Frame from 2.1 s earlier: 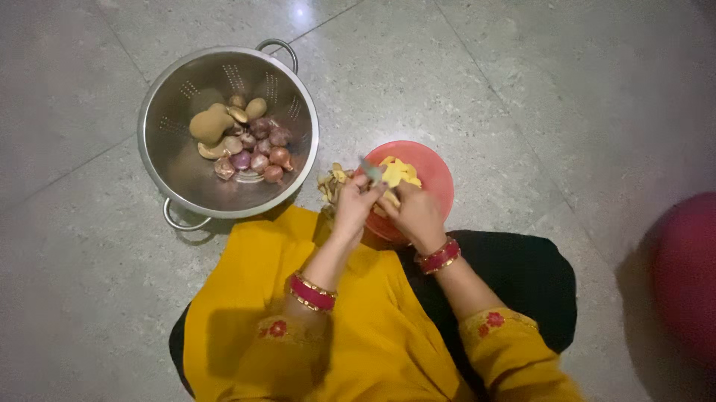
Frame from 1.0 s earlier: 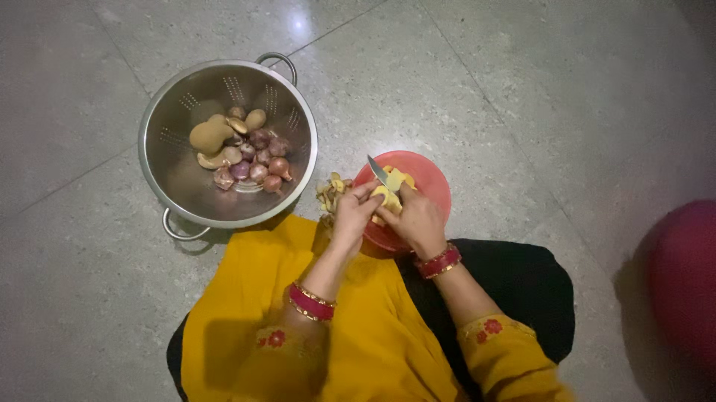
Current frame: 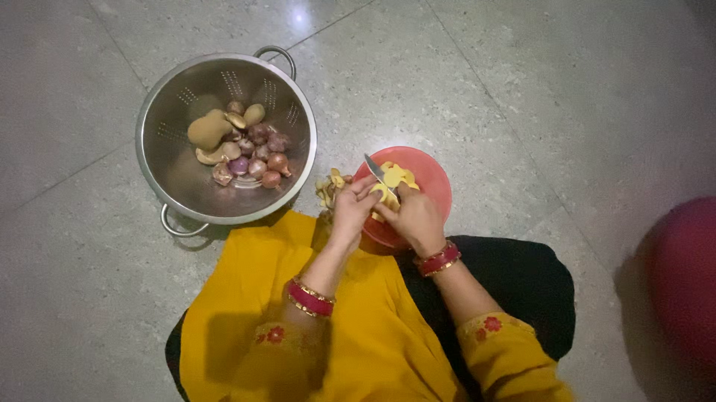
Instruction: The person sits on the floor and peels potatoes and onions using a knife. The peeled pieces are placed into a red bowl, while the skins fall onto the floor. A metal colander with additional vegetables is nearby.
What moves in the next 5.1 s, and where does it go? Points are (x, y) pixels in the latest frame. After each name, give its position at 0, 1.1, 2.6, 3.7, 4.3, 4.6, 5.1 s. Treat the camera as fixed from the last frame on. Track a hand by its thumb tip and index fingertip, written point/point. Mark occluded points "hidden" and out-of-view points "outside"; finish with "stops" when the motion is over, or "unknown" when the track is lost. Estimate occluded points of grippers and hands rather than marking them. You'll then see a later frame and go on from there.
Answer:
small kitchen knife: (379, 175) (363, 187) (381, 177) (364, 184) (374, 178) (371, 184) (382, 179)
left hand: (379, 193)/(379, 175) (377, 191)/(379, 179) (378, 193)/(379, 181) (377, 191)/(379, 182) (381, 192)/(382, 190) (385, 189)/(385, 183) (384, 195)/(380, 185)
right hand: (375, 203)/(397, 195) (376, 205)/(385, 206) (373, 201)/(394, 195) (374, 197)/(387, 200) (379, 198)/(397, 195) (382, 196)/(393, 195) (381, 198)/(390, 198)

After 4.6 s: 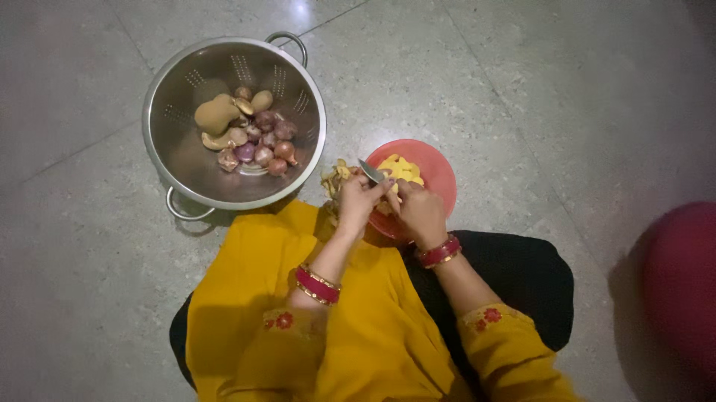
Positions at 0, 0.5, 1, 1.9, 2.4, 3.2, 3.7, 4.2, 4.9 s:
small kitchen knife: (377, 176) (388, 172) (389, 170) (396, 171) (394, 173) (395, 169) (390, 167) (385, 170) (426, 182)
peeled yellow potato: (379, 183) (380, 182) (374, 181) (385, 177) (390, 182) (398, 184) hidden hidden hidden
left hand: (390, 183)/(391, 177) (390, 188)/(385, 178) (380, 185)/(377, 174) (379, 183)/(380, 168) (385, 183)/(391, 178) (384, 187)/(392, 181) (386, 188)/(391, 182) (385, 188)/(390, 181) (376, 186)/(382, 178)
right hand: (388, 189)/(398, 188) (386, 191)/(395, 191) (390, 187)/(394, 198) (390, 193)/(406, 192) (388, 192)/(403, 188) (396, 189)/(396, 188) (393, 186)/(400, 196) (395, 183)/(391, 191) (445, 193)/(445, 184)

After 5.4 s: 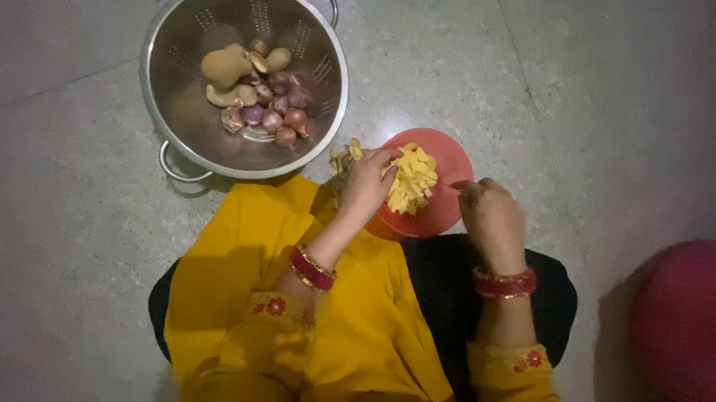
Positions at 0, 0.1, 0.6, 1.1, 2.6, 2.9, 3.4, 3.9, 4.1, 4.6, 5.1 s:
small kitchen knife: (445, 184) (431, 173) (372, 158) (368, 157) (391, 155) (379, 159) (399, 146) (397, 143) (399, 146) (386, 151) (378, 145)
small oval brown potato: (277, 59) (277, 59) (277, 59) (299, 54) (374, 172) (374, 175) (382, 166) (383, 164) (385, 167) (383, 170) (372, 166)
left hand: (395, 168)/(398, 155) (396, 168)/(398, 154) (298, 79)/(299, 66) (309, 66)/(290, 52) (370, 187)/(379, 159) (370, 189)/(373, 169) (377, 172)/(381, 149) (380, 179)/(383, 150) (375, 182)/(387, 154) (369, 181)/(377, 158) (367, 182)/(372, 157)
right hand: (464, 196)/(457, 186) (458, 189)/(454, 180) (372, 187)/(384, 165) (379, 183)/(384, 167) (381, 183)/(382, 165) (380, 181)/(384, 181) (405, 161)/(401, 177) (394, 167)/(391, 165) (391, 175)/(397, 162) (387, 176)/(386, 175) (388, 161)/(387, 178)

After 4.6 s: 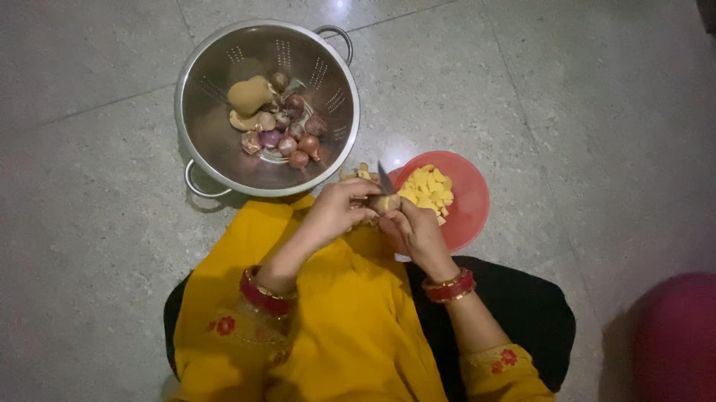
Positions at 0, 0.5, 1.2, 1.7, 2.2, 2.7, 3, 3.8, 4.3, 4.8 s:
small kitchen knife: (388, 186) (381, 182) (383, 179) (374, 182) (397, 178) hidden hidden hidden hidden hidden
small oval brown potato: (385, 204) (375, 200) (368, 196) (360, 193) (362, 185) (355, 178) (352, 181) (372, 179) hidden hidden
left hand: (372, 215)/(380, 193) (370, 215)/(376, 192) (371, 212)/(364, 192) (374, 206)/(363, 182) (371, 199)/(357, 178) (368, 188)/(351, 169) (366, 191)/(348, 172) (382, 190)/(380, 171) (395, 193)/(399, 169) unknown
right hand: (389, 210)/(388, 209) (390, 197)/(389, 212) (383, 200)/(382, 198) (386, 200)/(384, 215) (411, 185)/(406, 213) (463, 218)/(468, 203) (444, 219)/(447, 206) (476, 222)/(477, 215) (373, 180)/(375, 178) (353, 184)/(354, 183)

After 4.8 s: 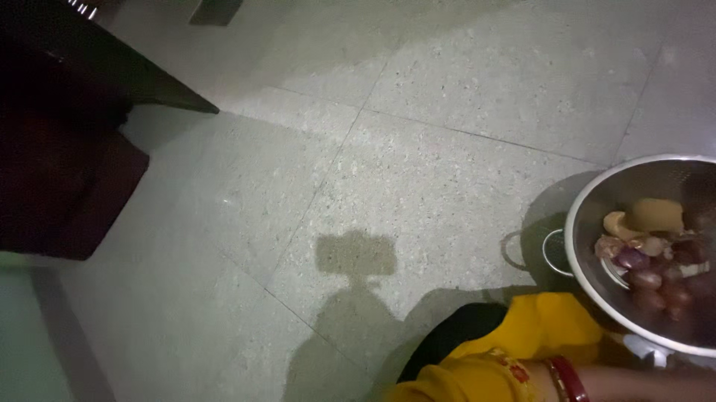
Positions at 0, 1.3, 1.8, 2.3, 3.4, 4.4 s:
right hand: (638, 347)/(636, 346) (640, 321)/(630, 320) (622, 290)/(612, 291) (629, 329)/(609, 322) outside outside

